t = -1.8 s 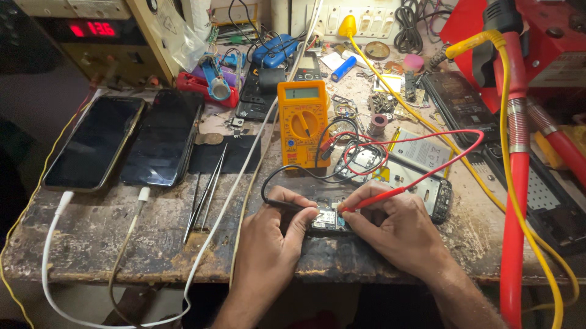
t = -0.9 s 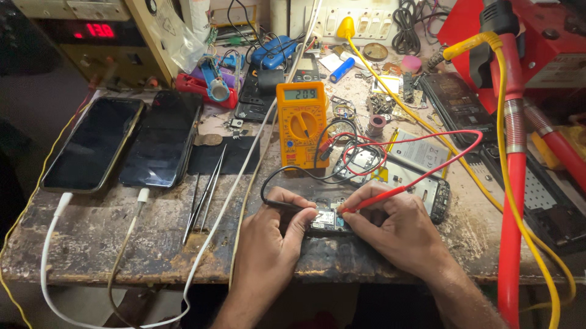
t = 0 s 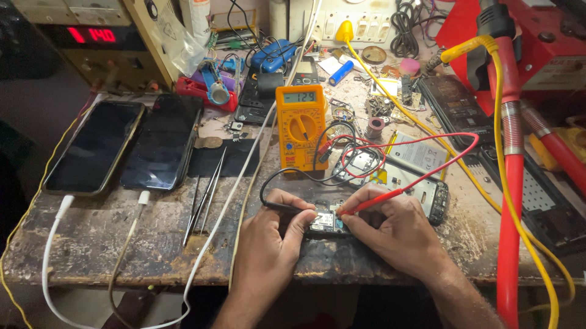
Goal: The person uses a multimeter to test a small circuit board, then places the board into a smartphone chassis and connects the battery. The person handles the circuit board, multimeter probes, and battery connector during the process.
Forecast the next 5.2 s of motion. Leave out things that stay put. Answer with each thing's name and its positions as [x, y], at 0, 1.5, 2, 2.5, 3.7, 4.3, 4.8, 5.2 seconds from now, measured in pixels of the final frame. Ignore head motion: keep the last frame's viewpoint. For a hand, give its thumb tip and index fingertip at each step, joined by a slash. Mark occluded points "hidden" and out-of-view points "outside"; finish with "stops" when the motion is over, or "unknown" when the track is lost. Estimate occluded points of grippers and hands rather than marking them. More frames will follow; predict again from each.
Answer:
red multimeter probe: [375, 200] [380, 193] [378, 194] [379, 193] [380, 194] [381, 195] [393, 186] [338, 159]
black multimeter probe: [284, 207] [285, 207] [284, 209] [284, 208] [285, 209] [285, 209] [280, 193] [284, 152]
left hand: [311, 211]/[305, 212] [313, 212]/[306, 210] [313, 212]/[307, 213] [312, 213]/[308, 213] [312, 212]/[307, 214] [312, 213]/[306, 211] [306, 195]/[301, 197] [310, 161]/[278, 146]
right hand: [346, 220]/[346, 212] [356, 207]/[358, 198] [351, 207]/[353, 198] [352, 208]/[354, 200] [352, 211]/[352, 203] [352, 209]/[353, 202] [361, 200]/[362, 176] [331, 184]/[347, 137]

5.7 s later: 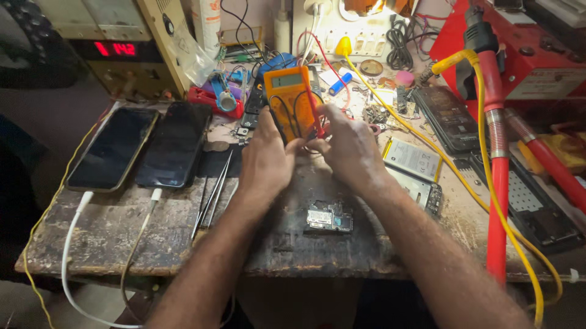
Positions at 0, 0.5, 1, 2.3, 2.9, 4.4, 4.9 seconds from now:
small circuit board: [329, 219] [329, 219] [330, 217] [329, 184] [331, 186] [333, 194] [333, 199]
red multimeter probe: [316, 119] [297, 150] stops
black multimeter probe: [277, 126] [297, 188] [267, 171] stops
left hand: [302, 142]/[264, 109] [296, 163]/[275, 168] [338, 230]/[329, 189] [331, 197]/[325, 168] [330, 196]/[329, 175] [331, 192]/[340, 181] [329, 193]/[334, 190]
right hand: [310, 143]/[319, 109] [365, 155]/[367, 147] [369, 184]/[378, 171] [354, 192]/[355, 184] [351, 195]/[350, 188] [346, 200]/[344, 193] [344, 203]/[343, 199]

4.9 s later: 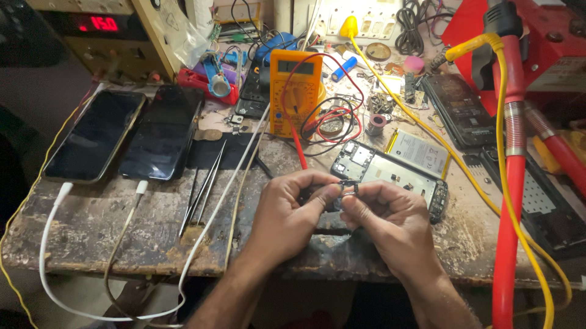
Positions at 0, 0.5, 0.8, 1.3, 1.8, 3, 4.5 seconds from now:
left hand: [334, 192]/[338, 188] [339, 184]/[342, 180] [336, 181]/[341, 179] [332, 182]/[340, 175] [332, 181]/[340, 176] [342, 194]/[340, 170] [353, 203]/[346, 187]
right hand: [349, 202]/[347, 197] [361, 195]/[357, 191] [362, 198]/[353, 185] [357, 205]/[356, 183] [345, 212]/[347, 186] [363, 202]/[360, 186] [366, 196]/[361, 184]

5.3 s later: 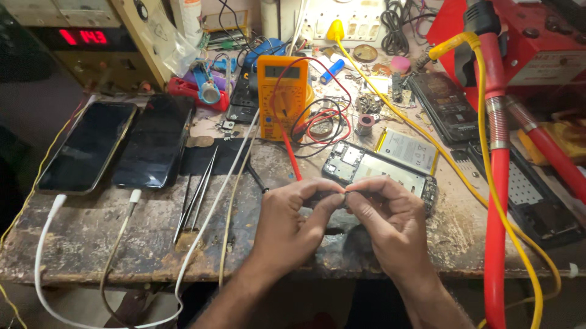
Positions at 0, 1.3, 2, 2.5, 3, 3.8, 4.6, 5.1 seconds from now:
small circuit board: [335, 196] [345, 170] [329, 181] [320, 181] [328, 183] stops
left hand: [338, 196]/[340, 191] [337, 179]/[335, 153] [320, 189]/[313, 166] [317, 195]/[326, 189] [327, 193]/[323, 163] [329, 198]/[318, 150] [338, 197]/[337, 194] [326, 192]/[318, 152]
right hand: [351, 197]/[347, 190] [377, 179]/[378, 166] [358, 185]/[359, 172] [362, 185]/[352, 178] [361, 187]/[354, 176] [350, 192]/[348, 184] stops

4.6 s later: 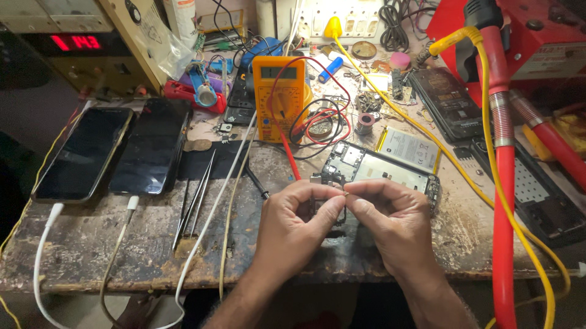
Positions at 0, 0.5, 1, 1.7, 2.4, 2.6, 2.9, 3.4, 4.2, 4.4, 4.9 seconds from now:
left hand: [338, 201]/[337, 197] [326, 196]/[317, 154] [332, 203]/[327, 165] [331, 200]/[323, 167] [330, 206]/[327, 153] [330, 208]/[328, 155] [327, 204]/[324, 153] [331, 208]/[327, 156] [336, 206]/[330, 157] [339, 208]/[335, 158] [329, 200]/[330, 157]

